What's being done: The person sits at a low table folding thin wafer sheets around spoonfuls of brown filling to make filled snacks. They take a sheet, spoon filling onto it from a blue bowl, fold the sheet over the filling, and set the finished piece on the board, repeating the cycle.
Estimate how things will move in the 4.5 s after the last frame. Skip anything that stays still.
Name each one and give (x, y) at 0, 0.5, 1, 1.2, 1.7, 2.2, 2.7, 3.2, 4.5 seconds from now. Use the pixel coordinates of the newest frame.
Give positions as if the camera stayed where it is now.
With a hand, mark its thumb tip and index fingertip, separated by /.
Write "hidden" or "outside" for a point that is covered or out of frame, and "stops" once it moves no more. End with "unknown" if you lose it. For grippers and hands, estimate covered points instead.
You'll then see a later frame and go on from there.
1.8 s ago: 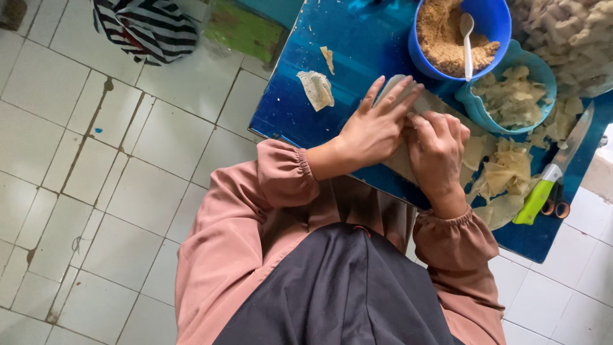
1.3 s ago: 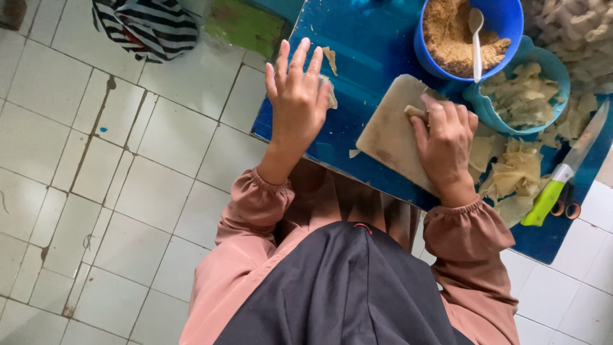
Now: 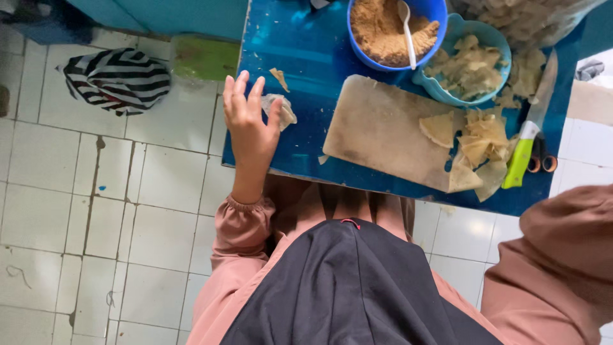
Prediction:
pale triangular wafer sheet: hidden hidden (430, 156) (416, 150) (386, 127) (384, 120) (378, 110) (375, 105) (375, 105)
pale triangular wafer sheet: (463, 176) (463, 176) (463, 176) (463, 176) (463, 176) (463, 176) (464, 176) (431, 167) (376, 120)
left hand: (277, 101)/(260, 81) (339, 137)/(341, 123) (424, 153)/(425, 145) (401, 147)/(397, 133) (386, 142)/(382, 129) (368, 123)/(367, 97) (365, 110)/(364, 102) (428, 172)/(428, 151) (371, 132)/(375, 125)
right hand: (519, 148)/(525, 144) (489, 150)/(492, 154) (457, 159)/(442, 144) (430, 141)/(430, 134) (402, 143)/(399, 132) (395, 118)/(404, 113) (445, 186)/(464, 182) (450, 167)/(438, 163) (478, 189)/(483, 190)

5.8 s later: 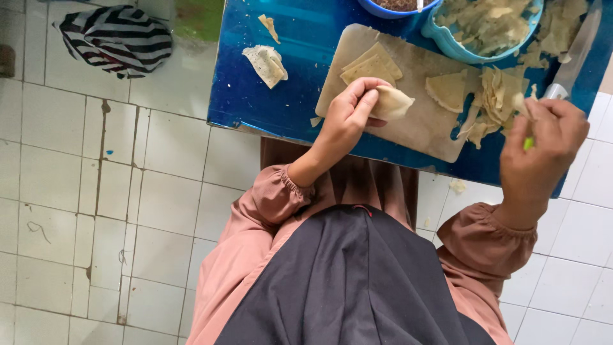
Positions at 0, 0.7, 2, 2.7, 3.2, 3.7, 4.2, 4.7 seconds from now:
white lacy wafer sheet: (265, 65) (265, 65) (349, 105) (320, 113) (287, 41) stops
pale triangular wafer sheet: (391, 103) (371, 74) (371, 74) (371, 74) (371, 74) (371, 74) (371, 74) hidden
pale triangular wafer sheet: (446, 91) (429, 115) hidden (431, 96) (422, 108) (370, 108) (377, 89) (375, 89)
bunch of ragged wafer sheets: (499, 96) (485, 92) (507, 99) (507, 99) (507, 99) (507, 99) (507, 99) (496, 91)
left hand: (378, 93)/(391, 89) (420, 110)/(423, 102) (347, 99)/(347, 73) (307, 109)/(316, 101) (353, 93)/(354, 70) (369, 104)/(379, 99) (366, 85)/(362, 81) (357, 82)/(356, 75)
right hand: (513, 125)/(525, 110) (502, 90)/(495, 90) (367, 107)/(362, 88) (431, 102)/(434, 100) (447, 112)/(436, 105) (385, 127)/(375, 118) (391, 89)/(391, 84) (494, 100)/(513, 86)

